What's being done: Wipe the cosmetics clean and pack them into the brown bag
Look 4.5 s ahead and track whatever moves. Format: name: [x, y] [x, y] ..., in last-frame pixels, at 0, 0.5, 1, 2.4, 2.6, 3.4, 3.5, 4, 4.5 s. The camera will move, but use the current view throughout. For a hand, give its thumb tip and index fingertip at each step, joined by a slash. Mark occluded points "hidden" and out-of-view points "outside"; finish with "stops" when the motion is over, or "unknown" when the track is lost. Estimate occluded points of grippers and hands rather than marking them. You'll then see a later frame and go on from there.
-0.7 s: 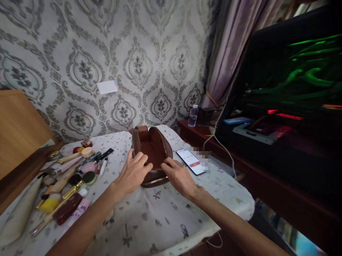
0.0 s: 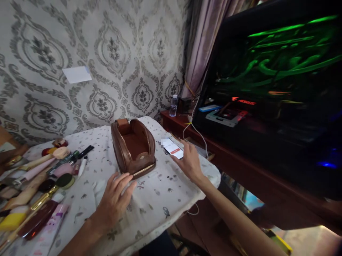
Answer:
smartphone with lit screen: [173, 148] [171, 151] [177, 149] [177, 149] [177, 149] [176, 147] [176, 146] [171, 152] [174, 156]
left hand: [127, 190]/[136, 183] [128, 190]/[134, 185] [128, 190]/[134, 187] [119, 190]/[124, 189] [118, 190]/[124, 189] [119, 195]/[125, 191] stops
right hand: [173, 154]/[179, 140] [174, 159]/[178, 146] [178, 146]/[179, 144] [165, 128]/[166, 132] [165, 128]/[166, 130] [176, 155]/[181, 141] [177, 155]/[182, 140] [173, 161]/[179, 146] [188, 144]/[188, 148]

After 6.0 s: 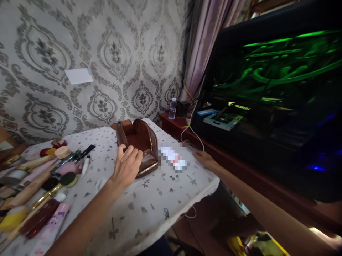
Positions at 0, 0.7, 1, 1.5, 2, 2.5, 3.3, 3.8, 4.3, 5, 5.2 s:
white wipe: [102, 184] hidden hidden hidden hidden [97, 199] [97, 190] [71, 195] [45, 199] [12, 156] [28, 159]
left hand: [139, 154]/[139, 160] [115, 195]/[118, 185] [114, 195]/[116, 189] [112, 195]/[115, 189] [111, 194]/[115, 192] [86, 193]/[90, 194] [74, 221]/[71, 199] [54, 208]/[59, 202] [19, 210]/[30, 197] [7, 155]/[7, 153] [23, 162]/[28, 160]

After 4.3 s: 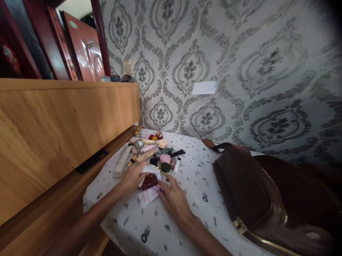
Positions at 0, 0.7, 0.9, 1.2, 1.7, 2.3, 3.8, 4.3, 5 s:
red jar with metallic lid: [159, 136] [159, 136] [159, 136] [159, 136] hidden hidden [205, 203] [197, 199] [190, 197]
white wipe: [150, 172] [139, 131] [144, 136] hidden hidden hidden [200, 189] [194, 187] [183, 188]
left hand: [144, 170]/[149, 166] [140, 130]/[139, 129] [143, 138]/[145, 138] [152, 135]/[152, 134] [165, 134]/[163, 132] unknown
right hand: [161, 191]/[156, 186] [161, 198]/[160, 188] [162, 197]/[162, 187] [163, 197]/[161, 185] [161, 197]/[161, 186] [167, 184]/[170, 172] [194, 202]/[197, 187] [188, 203]/[196, 188] [189, 207]/[194, 181]

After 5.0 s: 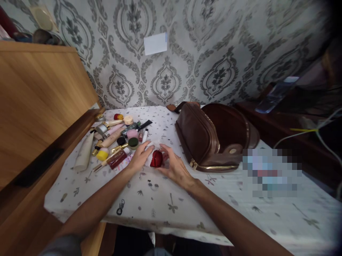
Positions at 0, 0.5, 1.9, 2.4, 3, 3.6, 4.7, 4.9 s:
red jar with metallic lid: [157, 159] [163, 153] [162, 151] [165, 149] [166, 146] [160, 148] [159, 160] [159, 160]
white wipe: [150, 154] [156, 148] [154, 152] [159, 144] [159, 143] [163, 139] [146, 154] [151, 150]
left hand: [156, 146]/[156, 146] [155, 145]/[157, 142] [153, 143]/[163, 151] [157, 150]/[163, 138] [158, 149]/[158, 133] [166, 157]/[164, 141] [147, 142]/[143, 153] [149, 145]/[149, 150]
right hand: [157, 168]/[158, 145] [157, 159]/[161, 144] [157, 159]/[163, 145] [166, 148]/[166, 150] [171, 143]/[163, 145] [166, 147]/[159, 149] [158, 156]/[158, 152] [158, 156]/[158, 151]

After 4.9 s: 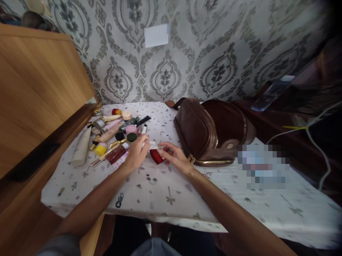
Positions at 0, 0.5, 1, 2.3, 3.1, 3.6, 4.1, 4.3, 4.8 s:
white wipe: [151, 145] [155, 148] [149, 147] [149, 148] [149, 151] [148, 153] [149, 149] stops
left hand: [148, 140]/[148, 145] [155, 148]/[160, 148] [148, 147]/[153, 148] [148, 148]/[154, 150] [149, 152]/[156, 152] [149, 155]/[153, 156] [147, 149]/[153, 149] stops
right hand: [157, 151]/[157, 146] [159, 151]/[159, 147] [160, 152]/[158, 146] [160, 159]/[160, 146] [165, 165]/[160, 153] stops

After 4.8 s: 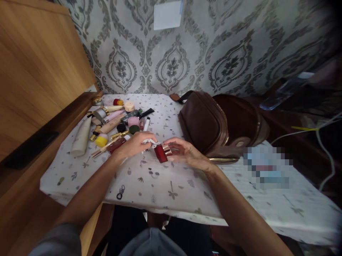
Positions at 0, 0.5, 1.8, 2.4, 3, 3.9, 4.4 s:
red jar with metallic lid: [162, 152] [164, 156] [162, 155] [162, 154] [165, 147] [168, 136] [170, 133]
left hand: [149, 144]/[157, 145] [154, 148]/[160, 150] [154, 145]/[161, 145] [150, 146]/[157, 148] [156, 142]/[160, 142] [157, 141]/[156, 139] [159, 137]/[156, 138]
right hand: [168, 158]/[165, 145] [168, 162]/[163, 146] [167, 165]/[163, 147] [168, 165]/[163, 147] [173, 154]/[168, 138] [175, 138]/[171, 134] [175, 135]/[175, 134]

